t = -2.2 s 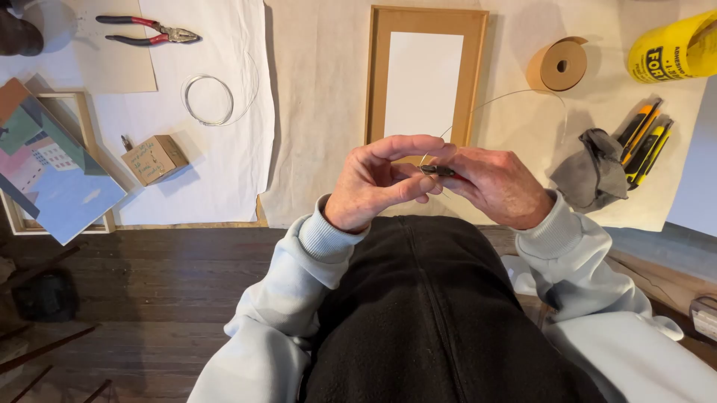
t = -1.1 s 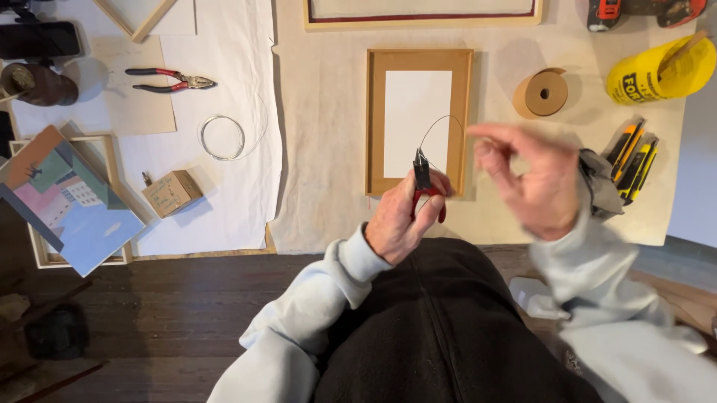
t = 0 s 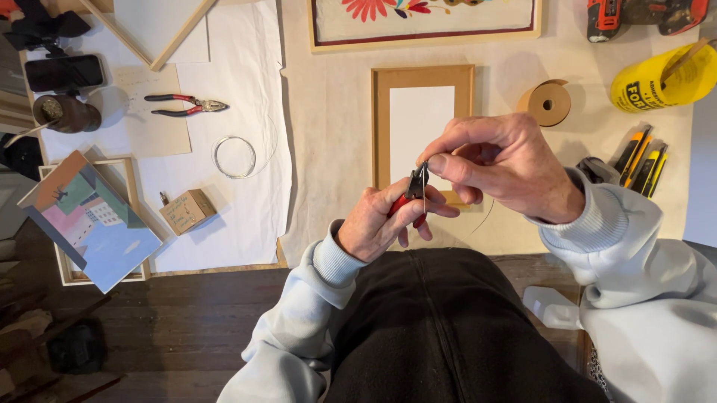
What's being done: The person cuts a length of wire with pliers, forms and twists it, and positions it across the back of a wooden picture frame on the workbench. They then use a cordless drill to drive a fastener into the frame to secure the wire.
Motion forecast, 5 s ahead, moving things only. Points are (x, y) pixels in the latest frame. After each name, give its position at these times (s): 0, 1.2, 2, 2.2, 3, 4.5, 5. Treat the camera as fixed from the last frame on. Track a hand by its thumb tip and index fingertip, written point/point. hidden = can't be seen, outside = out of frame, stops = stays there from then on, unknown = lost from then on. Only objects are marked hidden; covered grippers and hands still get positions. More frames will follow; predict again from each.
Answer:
small red-handled pliers: (413, 193) (403, 183) (402, 175) (408, 184) (408, 203) (412, 198) (406, 196)
length of thin wire: (491, 204) (505, 218) (490, 221) (508, 201) (530, 235) (561, 238) (558, 242)
left hand: (426, 202)/(438, 200) (417, 192)/(410, 206) (409, 181)/(406, 194) (415, 192)/(410, 206) (420, 209)/(406, 218) stops
right hand: (442, 162)/(428, 164) (427, 162)/(421, 158) (445, 159)/(450, 150) (462, 159)/(449, 142) (442, 185)/(433, 159) (455, 191)/(451, 168) (457, 175)/(455, 149)

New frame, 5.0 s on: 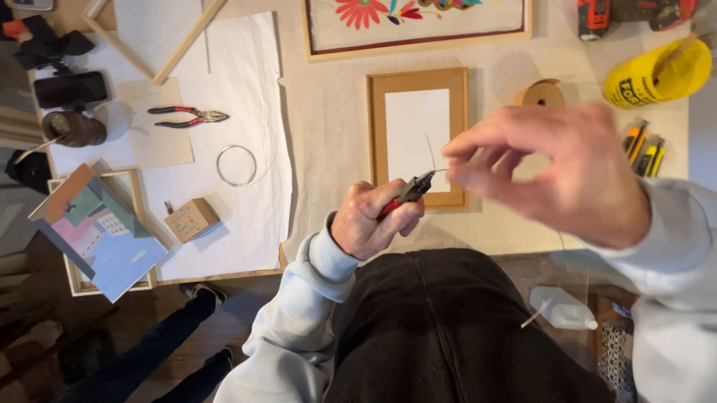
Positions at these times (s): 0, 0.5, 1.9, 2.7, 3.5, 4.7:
length of thin wire: (560, 235) (537, 282) (547, 296) (534, 310) (546, 284) (516, 184)
right hand: (456, 171)/(454, 146) (452, 174)/(445, 153) (487, 182)/(461, 156) (460, 165)/(453, 178) (464, 174)/(457, 150) (465, 196)/(467, 160)

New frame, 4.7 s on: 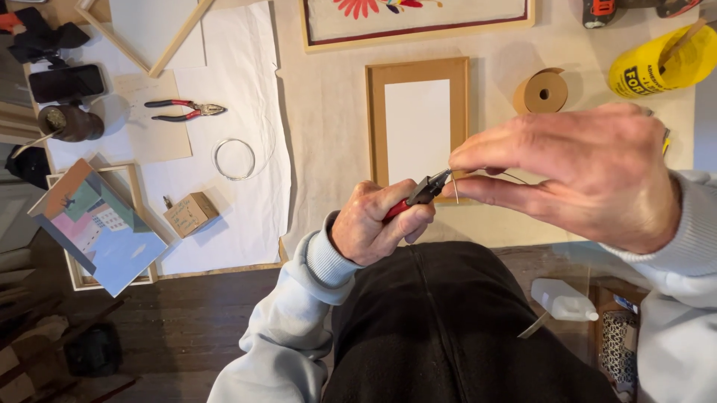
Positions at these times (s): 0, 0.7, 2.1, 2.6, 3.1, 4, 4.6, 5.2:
small red-handled pliers: (420, 194) (420, 194) (421, 194) (421, 192) (420, 195) (388, 192) (417, 223) (436, 201)
length of thin wire: (518, 179) (585, 263) (542, 228) (540, 213) (450, 169) (478, 150) (481, 154) (410, 183)
left hand: (429, 207)/(418, 219) (429, 210)/(416, 216) (428, 209)/(417, 220) (431, 208)/(418, 215) (427, 209)/(421, 217) (357, 196)/(407, 216) (376, 218)/(384, 206) (400, 191)/(402, 181)
right hand: (465, 192)/(467, 156) (466, 154)/(453, 161) (459, 196)/(460, 155) (466, 160)/(459, 175) (473, 178)/(464, 146) (380, 213)/(371, 204) (411, 240)/(423, 242) (428, 209)/(428, 194)

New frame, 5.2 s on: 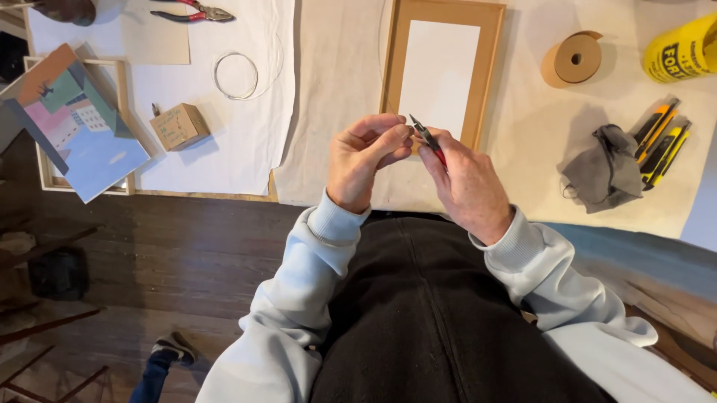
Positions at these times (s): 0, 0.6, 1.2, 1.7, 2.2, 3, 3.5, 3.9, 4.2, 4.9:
small red-handled pliers: (431, 143) (440, 150) (437, 159) (437, 165) (426, 165) (348, 174) (319, 171) (359, 132) (370, 130) (331, 144)
length of thin wire: (408, 123) (409, 87) (380, 77) (392, 91) (357, 87) (286, 84) hidden hidden hidden hidden
left hand: (396, 129)/(400, 120) (415, 146)/(415, 119) (417, 160)/(417, 132) (415, 166)/(413, 128) (403, 167)/(403, 140) (330, 178)/(323, 148) (287, 168)/(287, 162) (294, 168)/(291, 166) (338, 190)/(333, 184) (367, 274)/(363, 271)
right hand: (422, 150)/(425, 137) (430, 158)/(441, 151) (427, 174)/(439, 165) (416, 170)/(429, 162) (410, 171)/(427, 167) (338, 185)/(346, 166) (309, 181)/(332, 175) (349, 135)/(368, 141) (360, 135)/(377, 143) (338, 158)/(336, 143)

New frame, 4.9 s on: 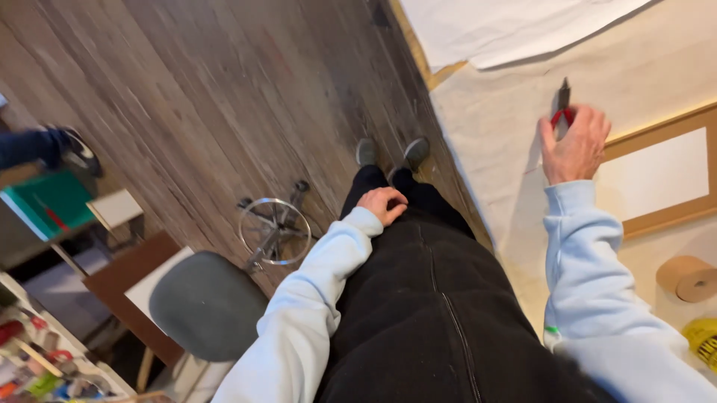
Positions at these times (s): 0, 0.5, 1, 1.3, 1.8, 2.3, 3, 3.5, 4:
small red-handled pliers: (563, 109) (541, 80) stops
length of thin wire: hidden hidden hidden hidden hidden (361, 90) outside outside outside
left hand: (403, 208)/(403, 203) (377, 262)/(377, 258) (362, 267)/(365, 256) (367, 283)/(368, 267) (378, 230)/(380, 224) (356, 140)/(368, 129) (341, 88)/(346, 65) outside outside
right hand: (543, 124)/(567, 115) (420, 212)/(423, 207) (441, 163)/(444, 158) (444, 153)/(448, 148) (402, 172)/(404, 172) (348, 146)/(337, 140) outside (653, 0)/outside (647, 9)/outside

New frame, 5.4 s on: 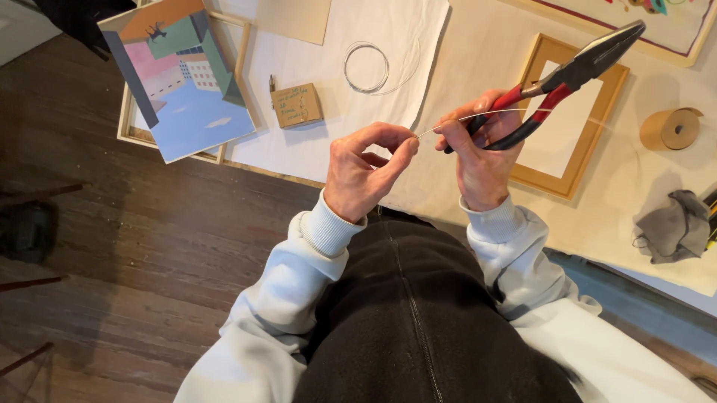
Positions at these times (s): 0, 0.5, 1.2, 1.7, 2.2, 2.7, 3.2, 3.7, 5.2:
length of thin wire: (538, 109) (529, 141) (581, 211) (585, 213) (576, 200) (583, 189) (583, 214) (576, 193) (588, 191)
large red-and-black combination pliers: (549, 92) (472, 132) (455, 110) (456, 103) (451, 105) (461, 117) (463, 122) (456, 127) (452, 140)
left hand: (413, 145)/(414, 140) (412, 131)/(418, 121) (434, 148)/(446, 130) (427, 153)/(434, 143) (424, 154)/(431, 144) (434, 172)/(441, 160) (434, 172)/(445, 160) (433, 173)/(443, 173) (435, 174)/(431, 187)
right hand: (445, 123)/(482, 106) (449, 149)/(444, 133) (436, 105)/(440, 72) (444, 81)/(453, 61) (438, 82)/(448, 67) (422, 62)/(450, 73) (420, 74)/(445, 73) (402, 84)/(432, 76) (412, 85)/(433, 102)

